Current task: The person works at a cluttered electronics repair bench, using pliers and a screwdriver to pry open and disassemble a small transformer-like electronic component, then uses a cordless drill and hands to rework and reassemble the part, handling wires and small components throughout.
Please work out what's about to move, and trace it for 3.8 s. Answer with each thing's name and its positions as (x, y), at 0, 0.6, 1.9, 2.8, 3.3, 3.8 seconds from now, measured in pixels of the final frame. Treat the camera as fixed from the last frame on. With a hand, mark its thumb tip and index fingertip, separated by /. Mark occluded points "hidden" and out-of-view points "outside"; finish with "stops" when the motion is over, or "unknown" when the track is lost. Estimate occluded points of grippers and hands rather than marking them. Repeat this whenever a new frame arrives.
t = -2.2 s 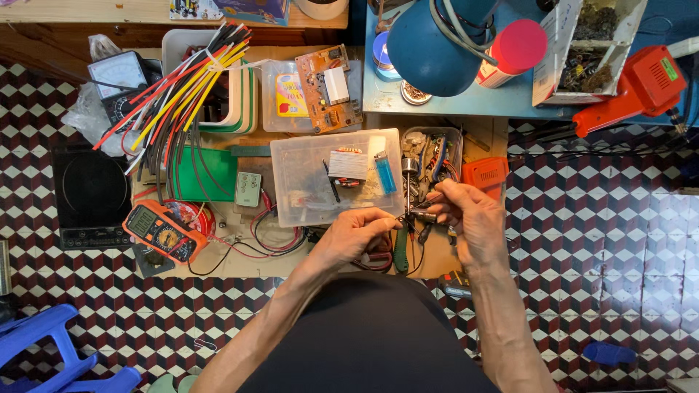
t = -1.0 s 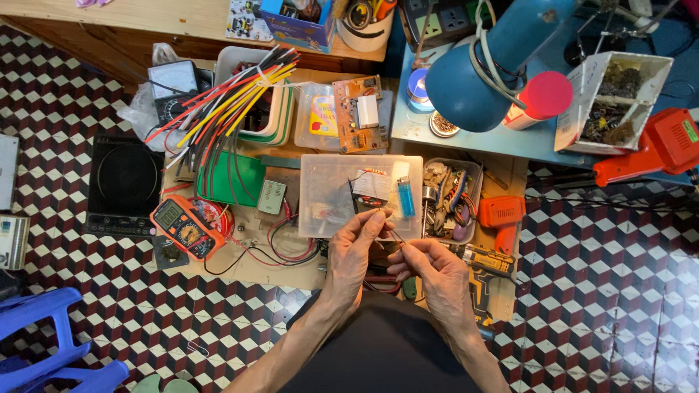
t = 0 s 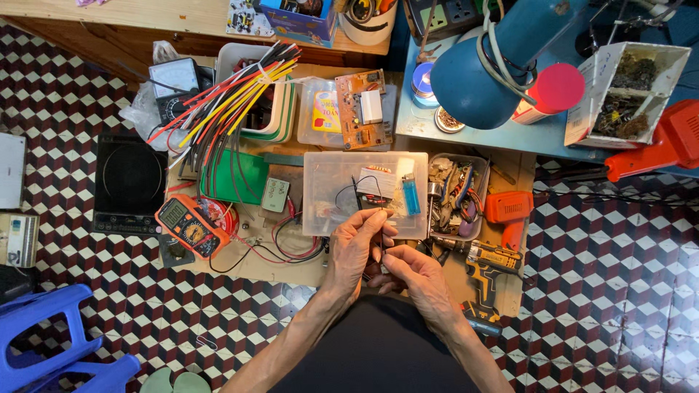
red-handled scissors: (381, 278) (381, 278) (381, 278) (381, 278) (355, 282) (422, 379)
thin black wire: (374, 191) (356, 183) (359, 172) (241, 242) (255, 223) (396, 234)
left hand: (380, 215)/(391, 215) (374, 217)/(384, 215) (374, 218)/(384, 216) (253, 254)/(260, 248) (269, 255)/(280, 254) (375, 284)/(381, 282)
right hand: (390, 256)/(378, 262) (390, 259)/(375, 264) (477, 194)/(492, 182) (390, 280)/(384, 261) (376, 273)/(381, 267) outside/(427, 379)

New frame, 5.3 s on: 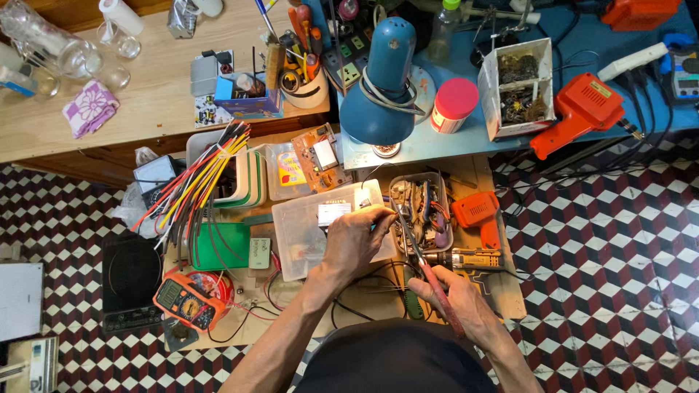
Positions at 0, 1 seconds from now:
red-handled scissors: (426, 267) (400, 255)
thin black wire: (369, 180) (355, 162)
left hand: (394, 218)/(391, 216) (366, 207)/(351, 193)
right hand: (415, 279)/(431, 297) (395, 279)/(380, 268)

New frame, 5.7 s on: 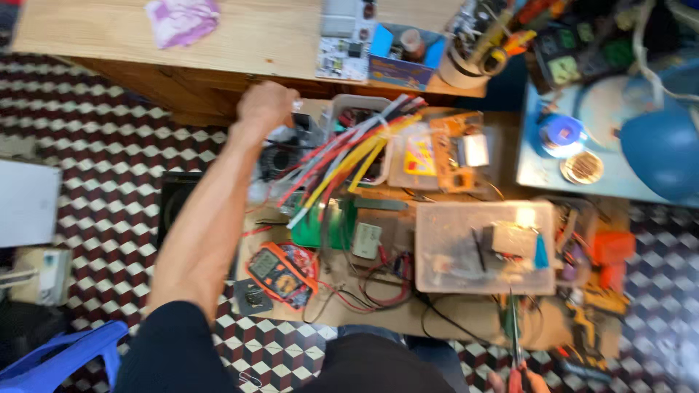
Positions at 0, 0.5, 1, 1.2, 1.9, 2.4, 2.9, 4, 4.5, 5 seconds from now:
red-handled scissors: (516, 355) (593, 309) (586, 262) stops
small grey transformer: (512, 241) (512, 241) (512, 241) (512, 241) (512, 241) (513, 240) (517, 253) (512, 256) stops
left hand: (298, 93)/(289, 105) (353, 208)/(340, 174) (570, 317)/(573, 297) (594, 318)/(596, 301) (600, 299)/(546, 253) (574, 265)/(526, 228) (573, 282)/(553, 235) (549, 280)/(566, 237) (550, 290)/(556, 236) (550, 287)/(554, 237)
right hand: (508, 365)/(527, 380) (580, 325)/(597, 339) (586, 285)/(615, 273) (617, 311)/(607, 297) (641, 332)/(628, 323) (628, 312)/(616, 299) (619, 299)/(609, 292) (597, 293)/(579, 284) (601, 272)/(593, 266) (582, 262)/(565, 259)

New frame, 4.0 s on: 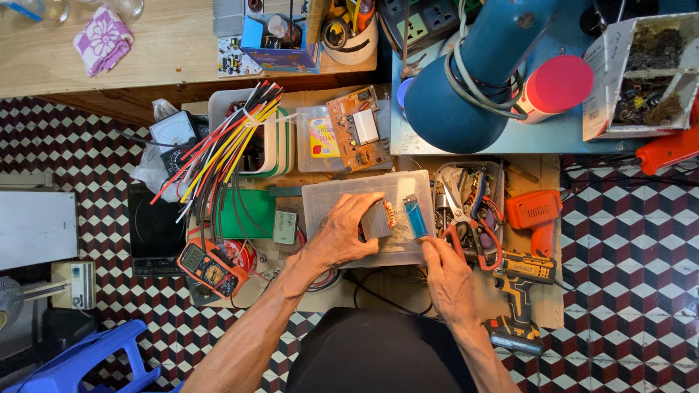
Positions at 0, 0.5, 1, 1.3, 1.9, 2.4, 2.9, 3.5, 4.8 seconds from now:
small grey transformer: (376, 219) (378, 220) (378, 221) (379, 221) (378, 221) (378, 221) (382, 222) (390, 225) hidden
thin bare wire strand: hidden hidden hidden hidden (405, 221) (415, 228) (416, 226) (421, 221) (429, 217)
left hand: (372, 238)/(381, 193) (380, 247)/(377, 194) (383, 244)/(377, 194) (382, 244)/(378, 196) (380, 245)/(377, 197) (380, 245)/(377, 196) (396, 240)/(382, 196) (404, 234)/(400, 214) (415, 232)/(412, 225)
right hand: (428, 246)/(425, 239) (461, 226)/(461, 221) (412, 216)/(409, 216) (415, 210)/(410, 214) (415, 210)/(411, 215) (433, 215)/(427, 219) (438, 211)/(432, 217) (443, 214)/(439, 219) (450, 217)/(447, 222)

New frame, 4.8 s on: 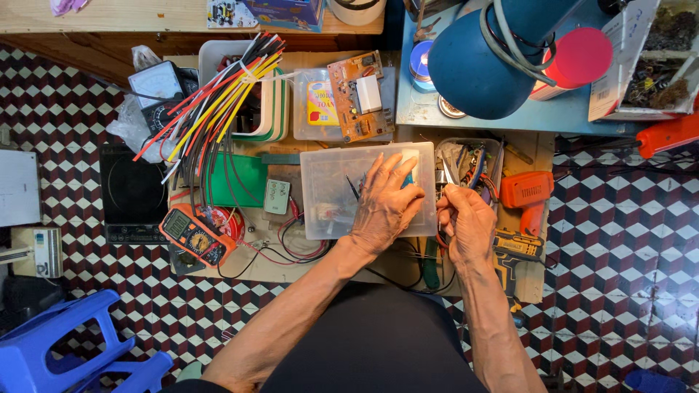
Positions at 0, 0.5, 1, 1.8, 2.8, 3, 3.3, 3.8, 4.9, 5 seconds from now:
red-handled scissors: (453, 188) (453, 188) (453, 188) (453, 188) (468, 209) (462, 206) (475, 244) (471, 250) (448, 254) (448, 254)
right hand: (453, 189)/(449, 194) (457, 189)/(453, 191) (459, 187)/(454, 189) (459, 185)/(456, 189) (461, 239)/(488, 221) (460, 237)/(482, 216) (469, 284)/(475, 261) (458, 261)/(462, 275) (432, 277)/(451, 272) (432, 277)/(449, 275)

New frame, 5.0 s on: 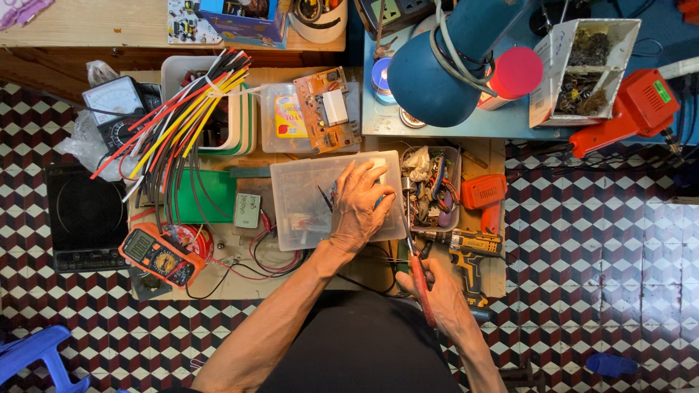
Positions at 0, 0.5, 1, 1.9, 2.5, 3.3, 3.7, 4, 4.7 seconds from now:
red-handled scissors: (414, 253) (417, 250) (416, 248) (430, 215) (436, 214) stops
thin bare wire strand: hidden hidden hidden hidden (397, 189) (370, 193) (371, 193) stops
left hand: (392, 197)/(390, 193) (393, 198)/(390, 194) (393, 199)/(390, 194) (393, 197)/(390, 194) (392, 191)/(390, 187) (356, 214)/(337, 169) (363, 213)/(342, 170) stops
right hand: (400, 275)/(417, 273) (403, 270)/(409, 273) (406, 269)/(406, 271) (421, 228)/(451, 221) (387, 193)/(379, 187) (385, 195)/(381, 193) (387, 192)/(385, 189) (387, 192)/(388, 185) (386, 195)/(389, 191)

